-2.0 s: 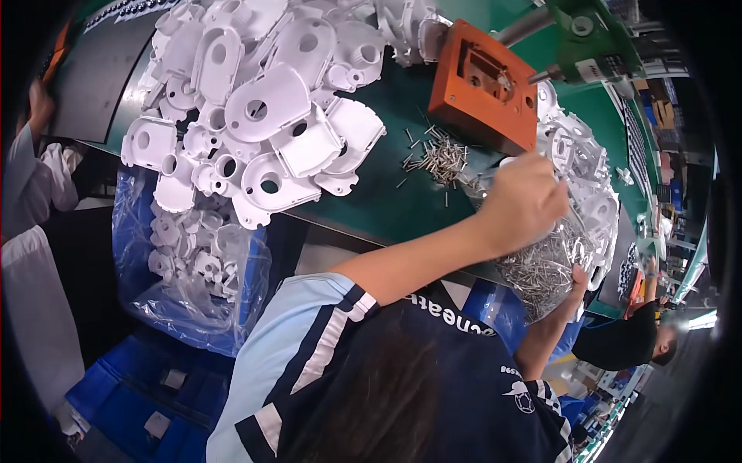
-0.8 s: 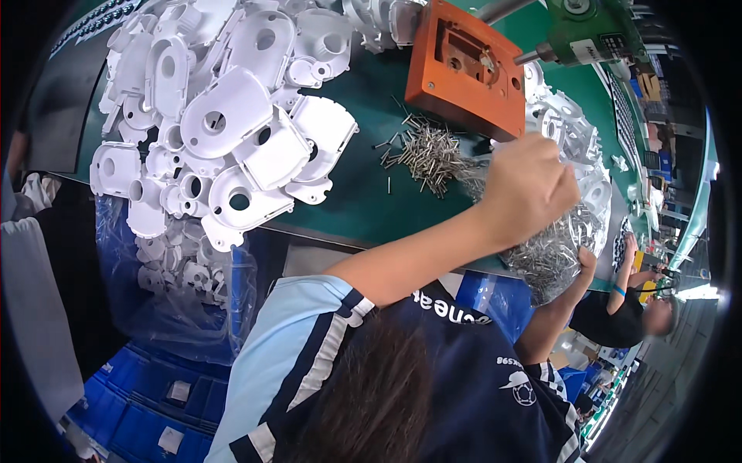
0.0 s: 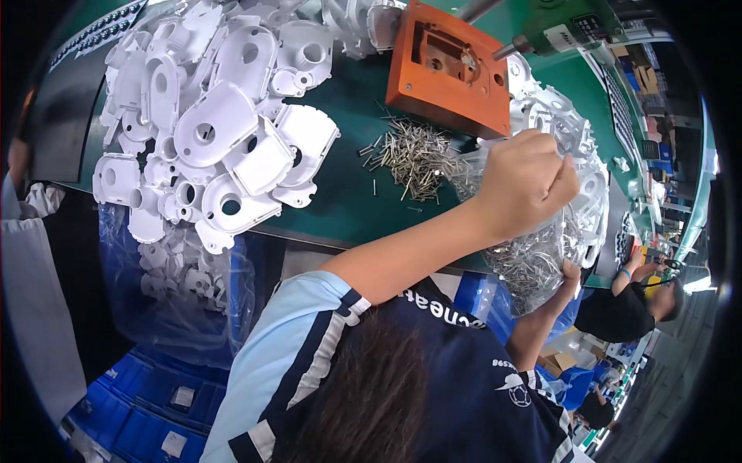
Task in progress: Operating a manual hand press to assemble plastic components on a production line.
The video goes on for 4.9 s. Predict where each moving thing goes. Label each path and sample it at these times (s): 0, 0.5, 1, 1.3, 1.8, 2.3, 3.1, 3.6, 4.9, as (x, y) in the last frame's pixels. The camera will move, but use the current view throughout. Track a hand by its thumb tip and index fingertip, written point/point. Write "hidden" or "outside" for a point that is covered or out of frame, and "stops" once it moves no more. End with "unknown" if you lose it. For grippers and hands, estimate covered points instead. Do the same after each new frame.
clear zip bag of metal pins: (525, 249) (523, 261) (523, 264) (519, 269) (513, 268) (502, 241) (542, 193) (563, 177) (529, 214)
left hand: (570, 164)/(543, 183) (570, 175)/(544, 192) (576, 182)/(550, 200) (571, 183)/(547, 201) (575, 196)/(548, 213) (610, 223)/(587, 235) (578, 277)/(571, 280) (559, 275)/(561, 266) (488, 168)/(483, 120)
right hand: (569, 262)/(553, 226) (566, 274)/(549, 242) (563, 281)/(545, 249) (560, 282)/(542, 250) (547, 283)/(530, 252) (525, 266)/(501, 236) (582, 243)/(592, 216) (585, 207)/(588, 197) (573, 183)/(572, 151)

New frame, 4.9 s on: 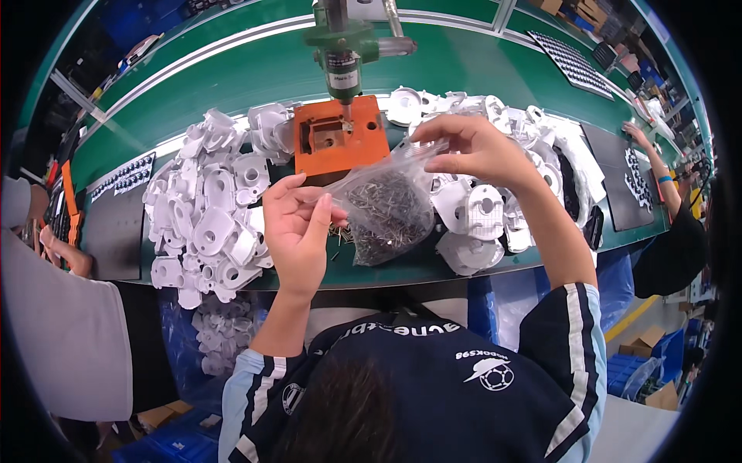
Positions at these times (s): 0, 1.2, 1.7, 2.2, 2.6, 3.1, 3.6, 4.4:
clear zip bag of metal pins: (388, 211) (375, 195) stops
left hand: (322, 198)/(304, 175) (305, 152)/(313, 156) (299, 152)/(303, 160) (307, 151)/(309, 159) (319, 152)/(317, 158) (341, 143)/(342, 147) (355, 135)/(356, 140) (367, 137)/(360, 139)
right hand: (426, 164)/(417, 140) (405, 115)/(398, 111) (401, 112)/(402, 120) (398, 117)/(401, 124) (386, 122)/(392, 124) (384, 123)/(387, 125) (377, 130)/(379, 132) (395, 120)/(403, 122)

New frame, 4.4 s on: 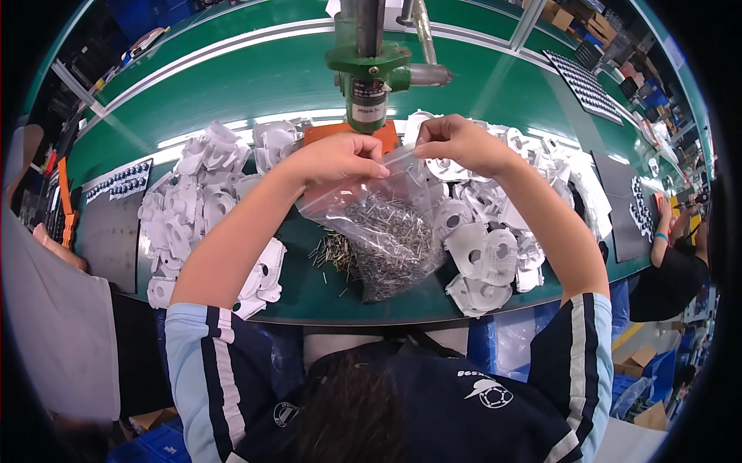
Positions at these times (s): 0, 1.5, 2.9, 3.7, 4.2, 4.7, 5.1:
left hand: (385, 171)/(376, 171) (405, 182)/(403, 181) (340, 205)/(333, 207) (316, 217)/(308, 218) (327, 207)/(321, 209) (356, 192)/(353, 196) (363, 195)/(356, 198)
right hand: (416, 153)/(423, 155) (416, 174)/(422, 178) (409, 177)/(413, 174) (420, 169)/(422, 168) (390, 175)/(391, 170) (388, 181)/(390, 179) (385, 187)/(392, 186)

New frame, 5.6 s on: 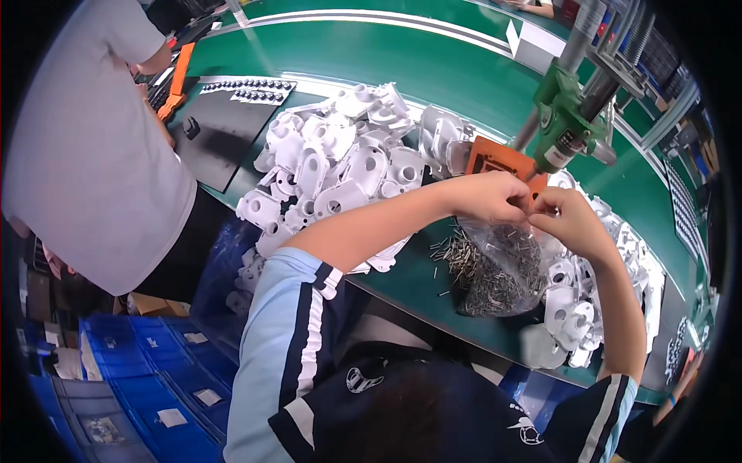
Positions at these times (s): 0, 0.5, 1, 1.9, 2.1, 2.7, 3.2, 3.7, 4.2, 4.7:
clear zip bag of metal pins: (501, 266) (501, 267) (507, 269) (535, 271) (576, 263) (684, 344) (670, 317) (651, 298) hidden hidden
pile of loose metal pins: (459, 255) (459, 255) (459, 255) (459, 255) (459, 255) (459, 255) (459, 255) (459, 255) (459, 255) (477, 257)
left hand: (523, 224)/(517, 217) (533, 227)/(529, 221) (537, 225)/(530, 218) (533, 217)/(521, 214) (587, 208)/(570, 202) unknown
right hand: (537, 220)/(540, 219) (551, 220)/(554, 221) (555, 225)/(562, 226) (577, 224)/(574, 229) (625, 214)/(616, 211) unknown

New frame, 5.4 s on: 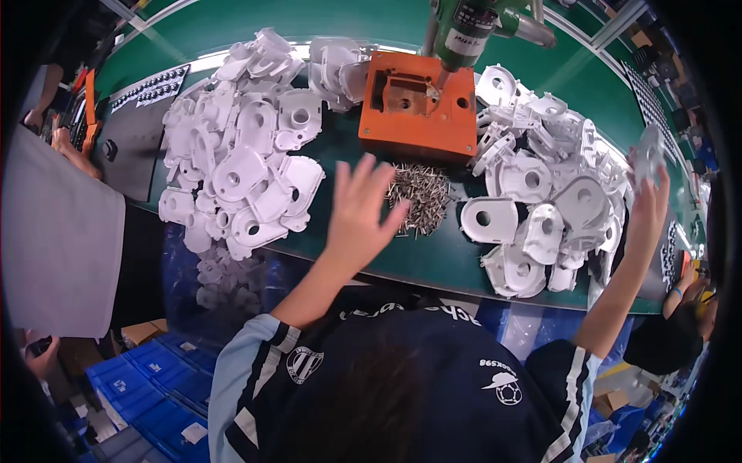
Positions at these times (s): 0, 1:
white plastic housing with round hole: (647, 159) (322, 226)
left hand: (404, 207)/(380, 163) (296, 181)/(290, 162)
right hand: (647, 178)/(651, 158) (345, 250)/(334, 201)

